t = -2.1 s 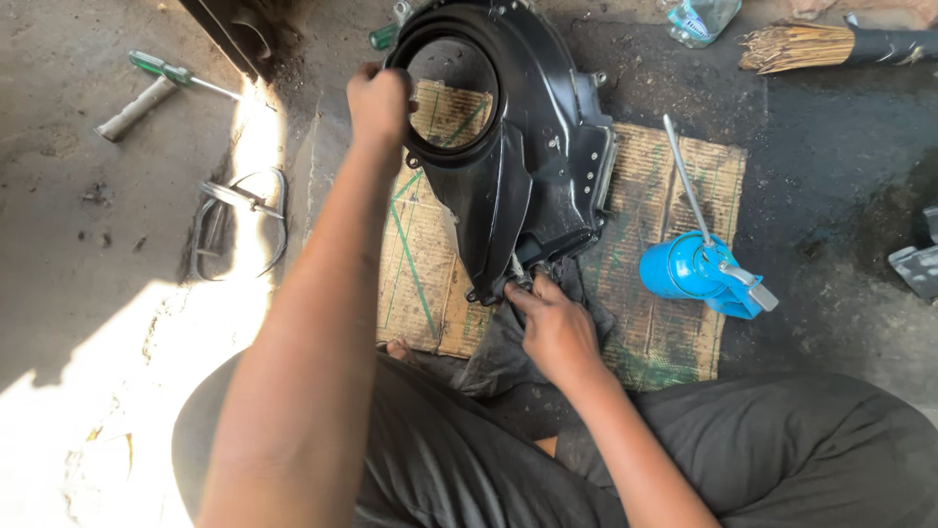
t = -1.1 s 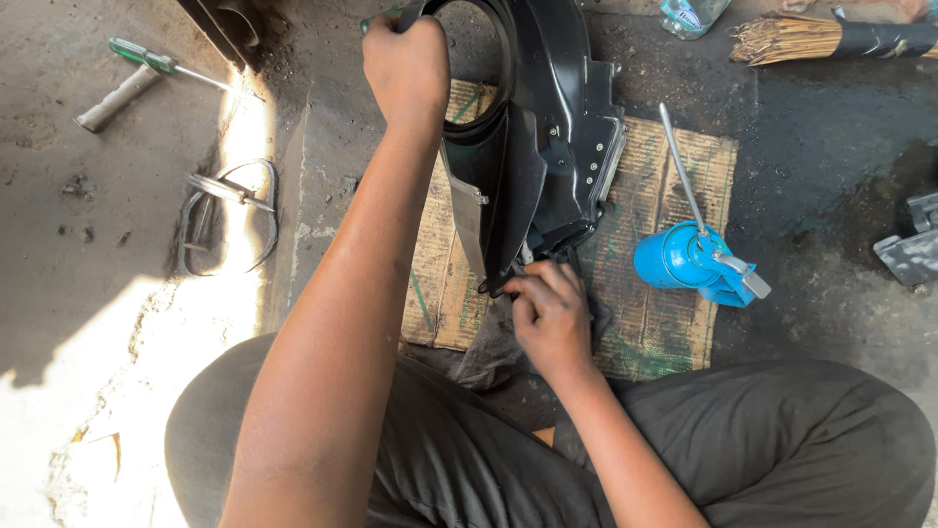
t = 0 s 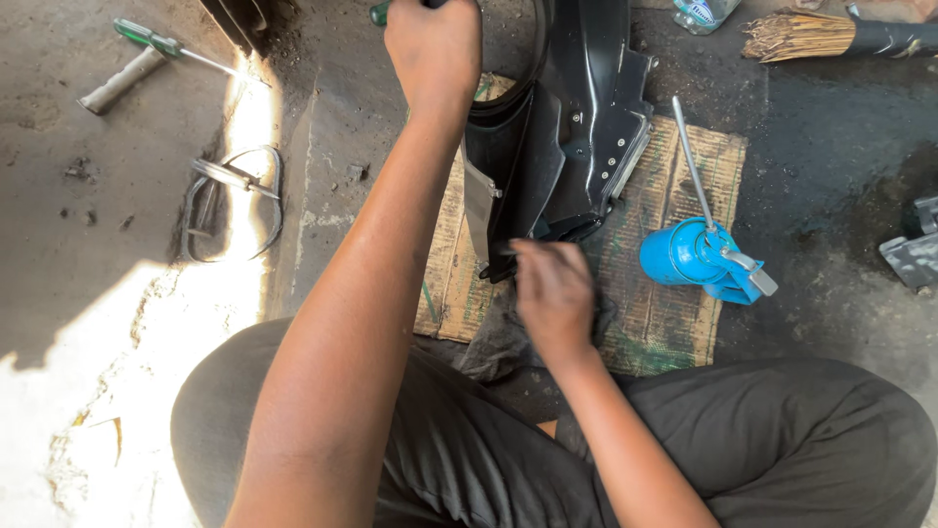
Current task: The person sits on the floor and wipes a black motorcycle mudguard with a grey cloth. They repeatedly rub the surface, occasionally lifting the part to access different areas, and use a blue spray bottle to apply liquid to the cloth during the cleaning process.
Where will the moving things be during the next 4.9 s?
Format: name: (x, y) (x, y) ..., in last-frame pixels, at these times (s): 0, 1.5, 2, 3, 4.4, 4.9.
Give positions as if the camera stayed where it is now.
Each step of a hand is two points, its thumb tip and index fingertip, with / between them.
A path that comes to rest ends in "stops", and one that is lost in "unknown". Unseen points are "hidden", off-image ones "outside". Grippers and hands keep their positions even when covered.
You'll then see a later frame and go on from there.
grey cloth: (501, 334) (516, 330) (517, 330) (543, 318) (547, 315) (555, 313)
left hand: outside (432, 41)/(434, 18) (426, 54)/(427, 43) (416, 46)/(422, 44) (419, 37)/(409, 28) (427, 42)/(422, 30)
right hand: (525, 260)/(519, 246) (541, 300)/(523, 286) (536, 274)/(533, 256) (611, 259)/(611, 249) (601, 241)/(602, 232) (631, 218)/(640, 212)

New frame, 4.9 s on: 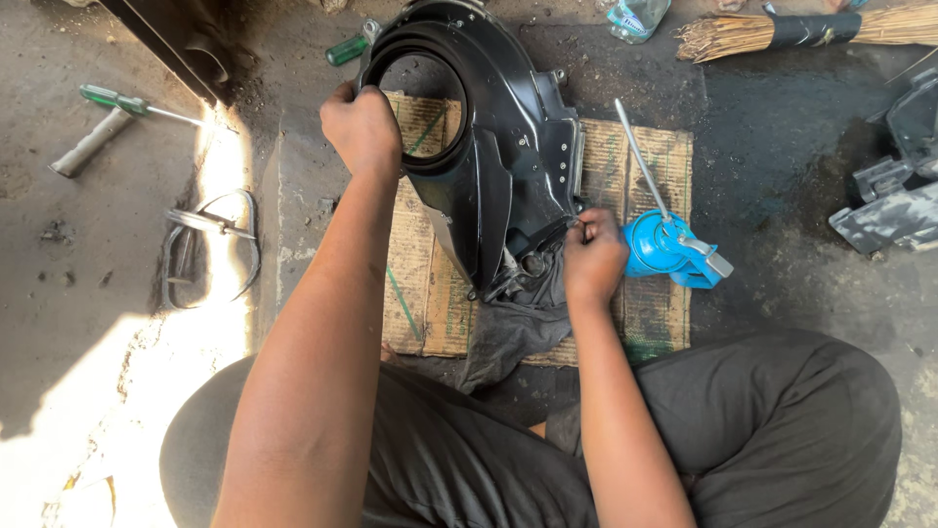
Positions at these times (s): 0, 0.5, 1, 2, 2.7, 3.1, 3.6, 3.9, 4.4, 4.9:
black motorcycle mudguard: (481, 147) (479, 137) (485, 136) (490, 138) (487, 131) (458, 136) (456, 156) (490, 153) (482, 123) (482, 102)
grey cloth: (520, 323) (517, 313) (517, 313) (513, 311) (499, 331) (491, 336) (491, 355) (520, 348) (511, 335) (509, 331)
left hand: (366, 92)/(361, 82) (366, 80)/(363, 71) (372, 71)/(367, 59) (379, 72)/(373, 58) (372, 80)/(363, 76) (347, 105)/(335, 107) (410, 197)/(424, 214) (447, 186)/(448, 187) (435, 177)/(421, 159) (436, 170)/(409, 149)
right hand: (576, 225)/(583, 219) (564, 224)/(568, 215) (555, 236)/(557, 231) (546, 240)/(547, 236) (517, 282)/(515, 269) (512, 301)/(500, 279) (511, 309)/(511, 303) (548, 292)/(557, 290) (550, 267)/(555, 261) (545, 268)/(545, 260)

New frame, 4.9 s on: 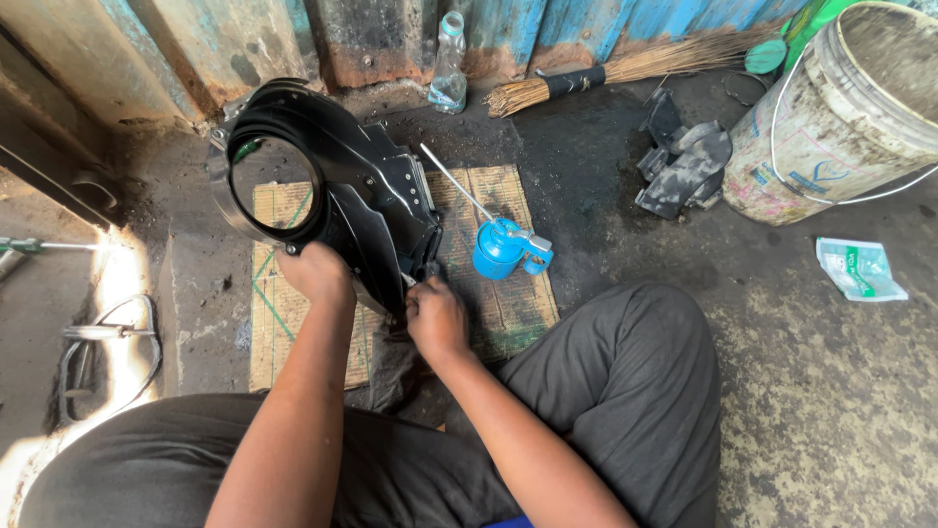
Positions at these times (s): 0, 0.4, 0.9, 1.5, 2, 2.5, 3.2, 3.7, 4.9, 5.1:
black motorcycle mudguard: (340, 191) (346, 188) (343, 192) (333, 178) (312, 174) (324, 167) (325, 167) (329, 164) (310, 155) (321, 154)
grey cloth: (394, 364) (393, 364) (394, 361) (391, 358) (405, 343) (401, 350) (403, 355) (400, 351) (396, 348) (391, 350)
left hand: (311, 247)/(288, 238) (314, 248)/(279, 237) (314, 250)/(279, 245) (299, 240)/(269, 230) (286, 236)/(286, 225) (305, 236)/(291, 227) (301, 232)/(303, 231) (287, 221)/(291, 211) (279, 224)/(265, 212) (289, 225)/(272, 210)
right hand: (413, 302)/(412, 296) (407, 317)/(407, 306) (409, 315)/(407, 310) (415, 305)/(415, 301) (435, 270)/(438, 261) (420, 271)/(432, 278) (425, 268)/(435, 285) (413, 268)/(430, 282) (417, 264)/(420, 256) (415, 262)/(420, 257)

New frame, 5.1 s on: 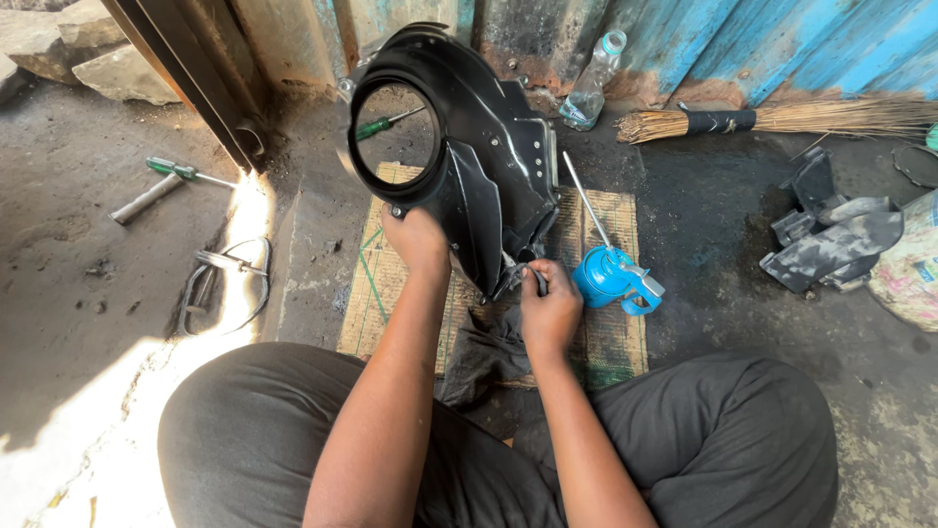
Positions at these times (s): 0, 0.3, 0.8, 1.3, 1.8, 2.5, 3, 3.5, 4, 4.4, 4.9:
black motorcycle mudguard: (462, 147) (459, 158) (451, 162) (463, 167) (447, 171) (462, 176) (444, 181) (448, 171) (447, 186) (423, 188) (426, 192)
left hand: (416, 208)/(403, 190) (418, 215)/(392, 201) (410, 217)/(387, 209) (422, 224)/(395, 219) (409, 225)/(378, 221) (421, 227)/(387, 216) (411, 232)/(385, 223) (407, 225)/(383, 213) (404, 230)/(381, 224) (383, 237)/(377, 229) (386, 237)/(372, 233)
right hand: (527, 271)/(533, 267) (519, 277)/(521, 272) (519, 282)/(513, 269) (522, 275)/(529, 273) (506, 297)/(501, 286) (495, 298)/(496, 294) (494, 298)/(497, 298) (491, 300)/(494, 299) (493, 314)/(495, 314) (535, 302)/(541, 293) (486, 304)/(490, 296)

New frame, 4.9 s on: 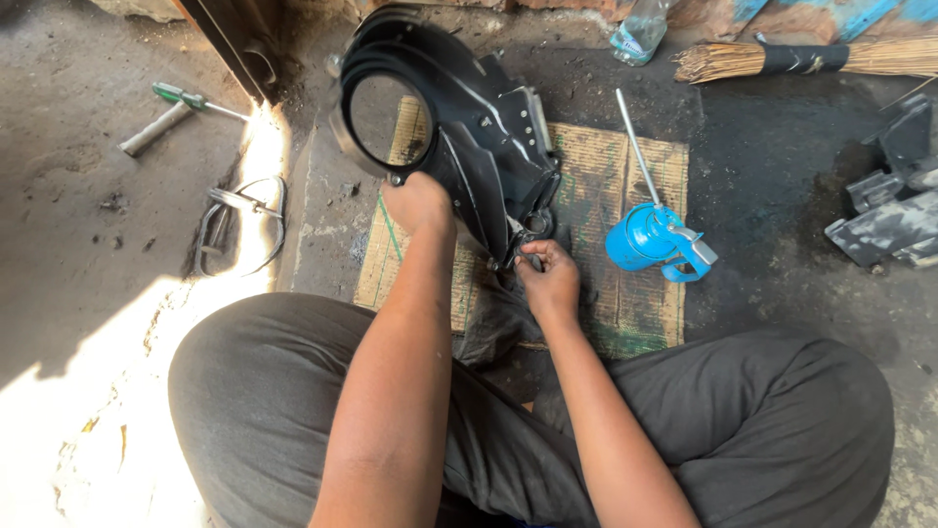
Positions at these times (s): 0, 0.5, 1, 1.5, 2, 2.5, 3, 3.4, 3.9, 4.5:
left hand: (411, 179)/(396, 174) (417, 175)/(396, 165) (421, 171)/(392, 165) (419, 173)/(397, 170) (413, 170)/(399, 165) (415, 168)/(406, 166) (416, 171)/(413, 172) (415, 170)/(404, 176) (428, 173)/(420, 175) (424, 169)/(413, 172)
right hand: (517, 258)/(522, 250) (518, 268)/(509, 253) (523, 263)/(512, 256) (534, 241)/(540, 236) (525, 268)/(517, 241) (525, 256)/(520, 226) (533, 251)/(528, 226) (517, 260)/(519, 245) (525, 252)/(557, 235) (521, 255)/(529, 246)

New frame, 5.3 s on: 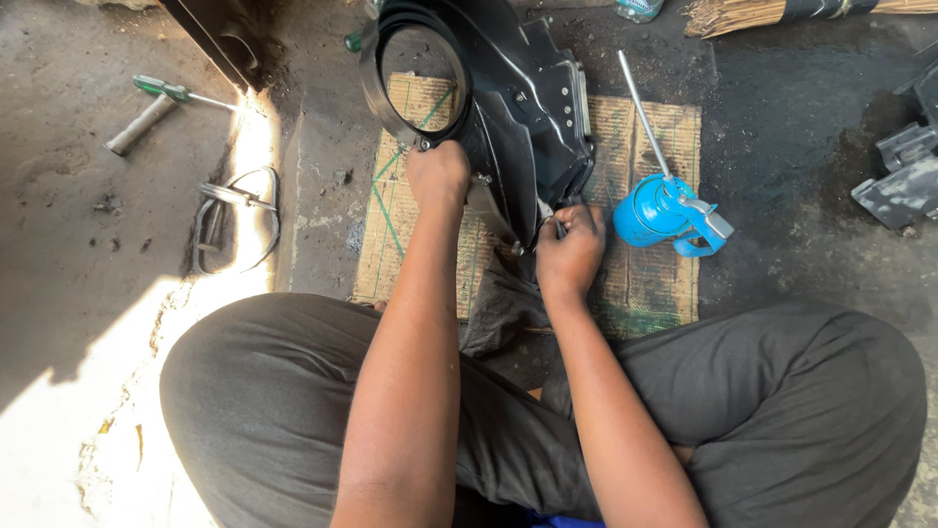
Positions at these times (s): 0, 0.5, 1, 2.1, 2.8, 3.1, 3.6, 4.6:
black motorcycle mudguard: (491, 100) (479, 106) (478, 104) (500, 109) (504, 100) (514, 92) (518, 90) (504, 94)
grey cloth: (503, 302) (520, 288) (511, 295) (503, 302) (500, 308) (503, 309) (516, 290) (498, 306)
left hand: (442, 150)/(426, 153) (430, 145)/(424, 152) (426, 133)/(421, 147) (435, 125)/(415, 102) (438, 130)/(425, 117) (444, 130)/(419, 112) (444, 117)/(432, 96) (441, 125)/(422, 115)
right hand: (551, 221)/(559, 219) (586, 197)/(590, 196) (533, 219)/(531, 211) (514, 229)/(511, 221) (509, 224)/(514, 214) (510, 226)/(516, 218) (550, 215)/(550, 212) (504, 227)/(511, 210)

